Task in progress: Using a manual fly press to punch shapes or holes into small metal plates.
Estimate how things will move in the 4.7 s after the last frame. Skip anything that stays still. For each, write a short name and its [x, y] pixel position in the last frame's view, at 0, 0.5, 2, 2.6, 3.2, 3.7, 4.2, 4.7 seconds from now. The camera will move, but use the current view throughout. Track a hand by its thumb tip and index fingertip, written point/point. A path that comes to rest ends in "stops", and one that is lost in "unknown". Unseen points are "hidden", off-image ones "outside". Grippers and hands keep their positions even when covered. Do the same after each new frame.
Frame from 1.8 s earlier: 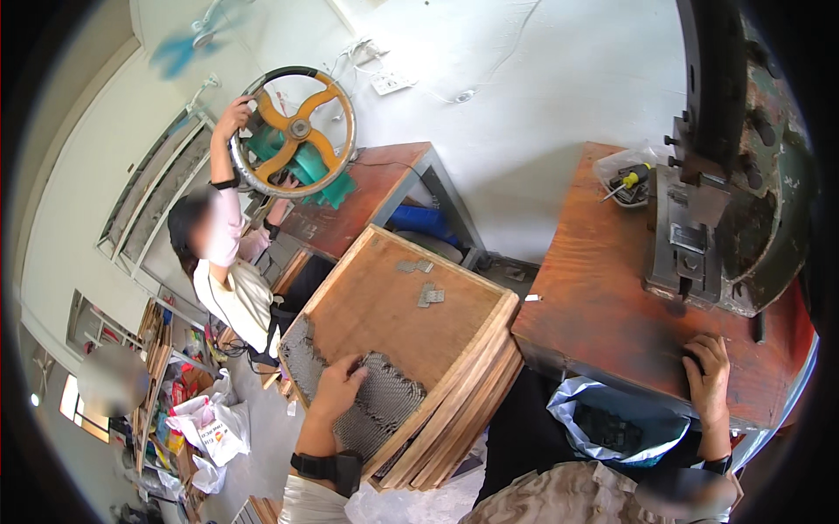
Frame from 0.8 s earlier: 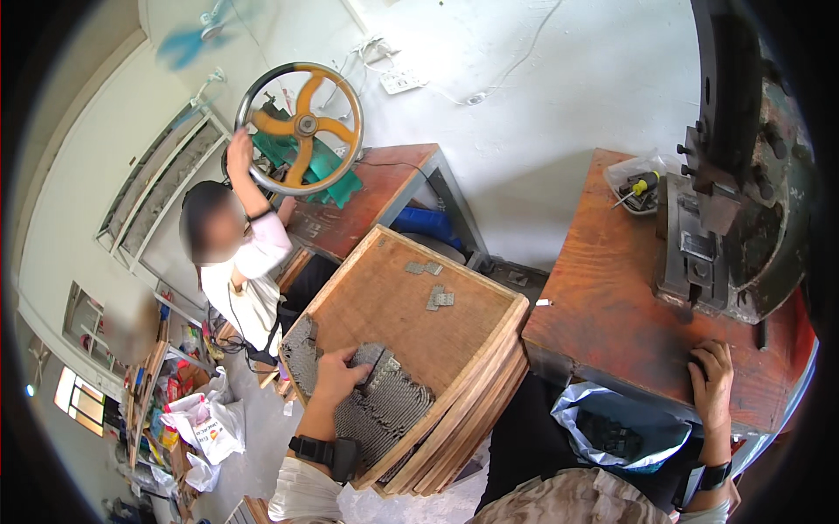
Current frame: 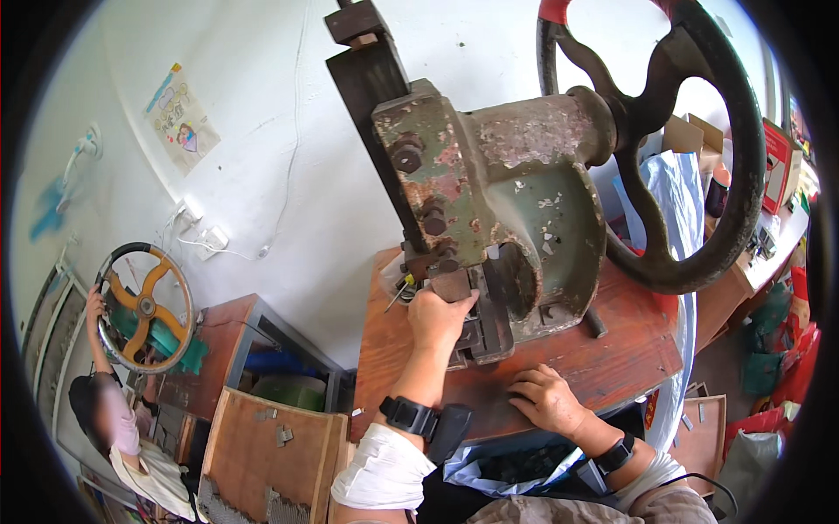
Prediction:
black press handwheel with red tape: [642, 121] [642, 121] [672, 118] [647, 118] [657, 116] [657, 115] [622, 121] [622, 121]
stack of small metal plates: [372, 405] [462, 314] [482, 309] [468, 310] [472, 309] [445, 308] [427, 408] [472, 394]
left hand: [469, 297]/[453, 290] [444, 308]/[449, 287] [462, 313]/[466, 291] [452, 311]/[456, 290] [485, 320]/[469, 290] [460, 310]/[447, 299] [436, 421]/[421, 404] [470, 408]/[456, 390]
right hand: [514, 401]/[512, 389] [493, 351]/[500, 335] outside [736, 94]/[737, 96] outside/[670, 4] outside [663, 296]/[657, 273] [510, 418]/[498, 386]

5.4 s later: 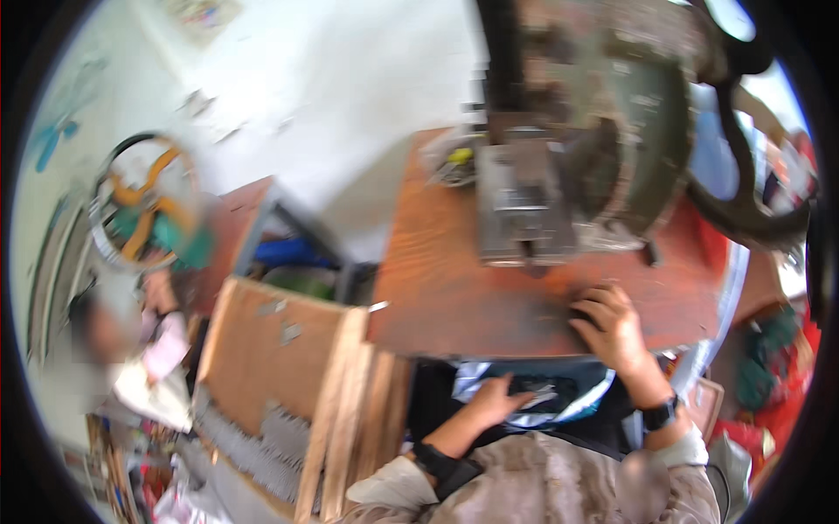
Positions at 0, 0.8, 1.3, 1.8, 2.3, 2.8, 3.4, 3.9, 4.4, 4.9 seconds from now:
stack of small metal plates: hidden [290, 414] [283, 415] [266, 366] [533, 311] [529, 310] [527, 307] [526, 309] [523, 308] [470, 249]
left hand: [524, 393]/[513, 381] [292, 428]/[280, 402] [293, 429]/[279, 403] [279, 379]/[268, 356] [526, 335]/[526, 287] [520, 330]/[520, 287] [524, 330]/[517, 288] [520, 330]/[514, 284] [513, 331]/[515, 289] [478, 267]/[461, 237]
right hand: [578, 325]/[581, 308] [599, 319]/[600, 307] [601, 316]/[600, 305] [587, 323]/[587, 309] [556, 339]/[572, 284] [539, 332]/[537, 275] [533, 332]/[541, 271] [528, 327]/[525, 277] [528, 327]/[522, 273] [546, 331]/[542, 299]

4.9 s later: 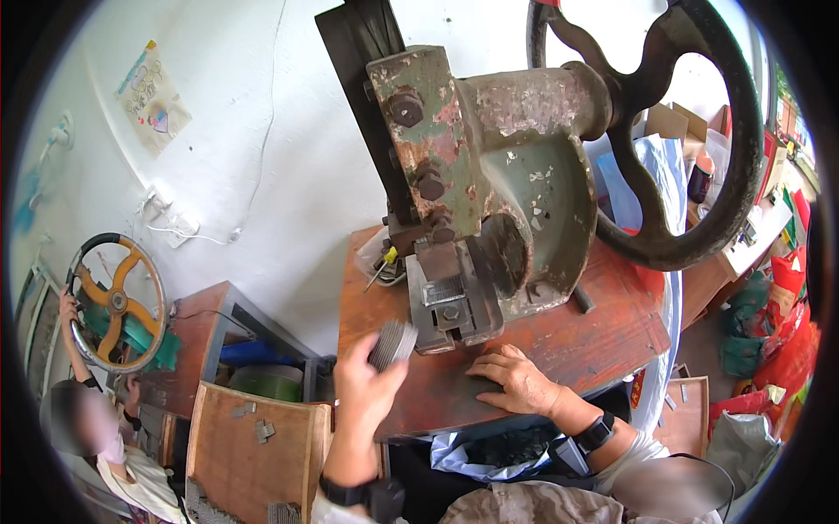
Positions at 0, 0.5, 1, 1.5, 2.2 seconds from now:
stack of small metal plates: [392, 346] [419, 318] [444, 292] stops
left hand: [401, 360]/[383, 336] [445, 281]/[440, 272] [418, 290]/[422, 267] [426, 286]/[430, 263] [429, 288]/[424, 261]
right hand: [482, 398]/[470, 372] [478, 397]/[467, 375] [457, 305]/[469, 287] [446, 301]/[466, 265] [449, 309]/[445, 281]

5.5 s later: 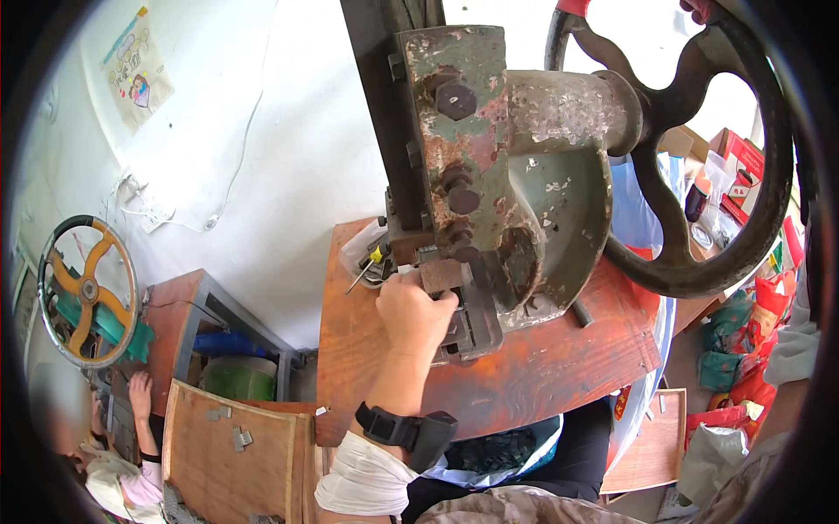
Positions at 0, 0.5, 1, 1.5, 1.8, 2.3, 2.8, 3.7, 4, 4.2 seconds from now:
stack of small metal plates: [439, 296] [450, 394] [461, 390] [416, 433] [480, 448] hidden hidden hidden hidden hidden
stack of small metal plates: hidden hidden hidden hidden hidden [274, 523] [269, 523] [251, 506] [262, 461] [441, 400]
left hand: [447, 290]/[433, 280] [445, 409]/[428, 378] [461, 407]/[437, 368] [382, 417]/[430, 420] [485, 458]/[470, 450] outside/[255, 521] outside/[259, 515] [260, 519]/[237, 498] [280, 476]/[256, 445] [434, 421]/[425, 388]

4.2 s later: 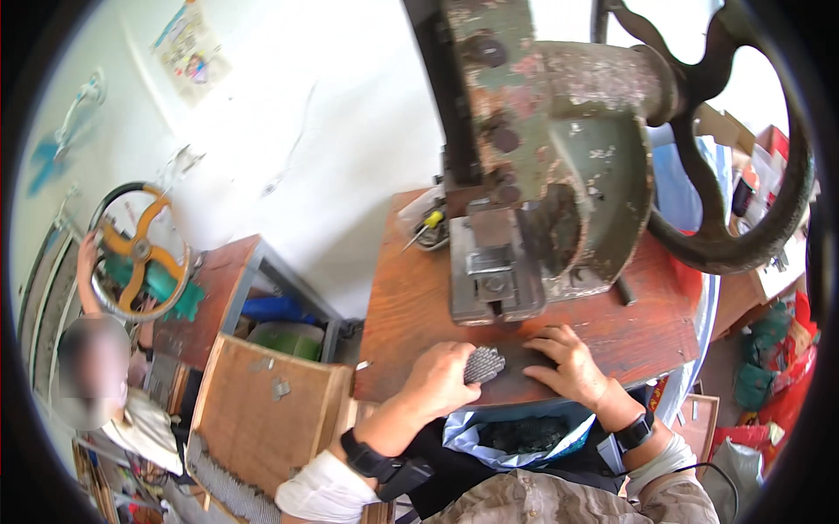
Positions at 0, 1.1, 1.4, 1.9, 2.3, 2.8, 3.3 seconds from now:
stack of small metal plates: [482, 365] [490, 358] [435, 363] [465, 306] [486, 263] [497, 256] [500, 259]
left hand: [472, 385]/[468, 351] [488, 375]/[479, 337] [442, 374]/[431, 346] [498, 250]/[482, 234] [466, 251]/[468, 243] [472, 252]/[478, 226] [477, 256]/[480, 231]
right hand: [528, 372]/[527, 342] [504, 369]/[494, 327] [518, 370]/[513, 333] [516, 369]/[509, 347] [536, 330]/[539, 314] [497, 267]/[516, 241] [509, 269]/[522, 245]

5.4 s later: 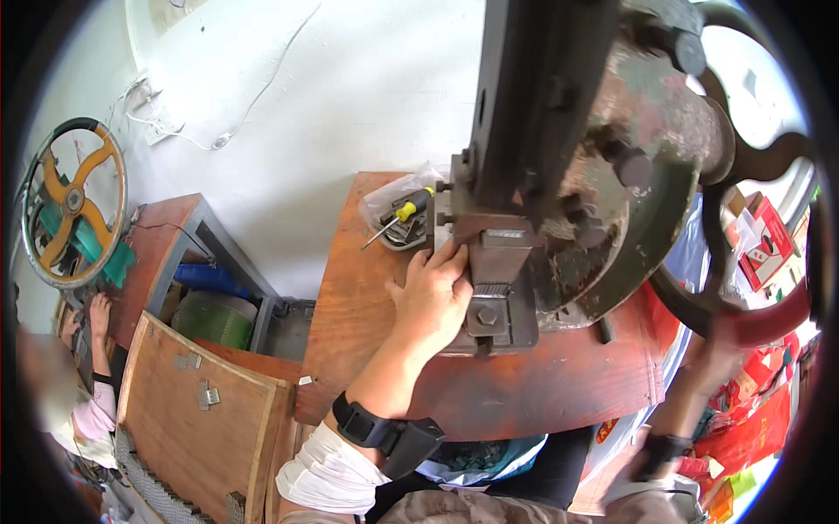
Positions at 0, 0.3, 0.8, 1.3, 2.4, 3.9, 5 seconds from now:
black press handwheel with red tape: [743, 157] [743, 154] [743, 147] [742, 138] stops
stack of small metal plates: [489, 290] [479, 284] [442, 253] [356, 351] [409, 422] hidden hidden
stack of small metal plates: hidden hidden hidden hidden hidden [240, 493] [468, 396]
left hand: [462, 282]/[465, 250] [462, 294]/[482, 240] [476, 269]/[456, 251] [378, 363]/[363, 337] [390, 400]/[427, 400] [249, 508]/[235, 491] [457, 411]/[462, 378]

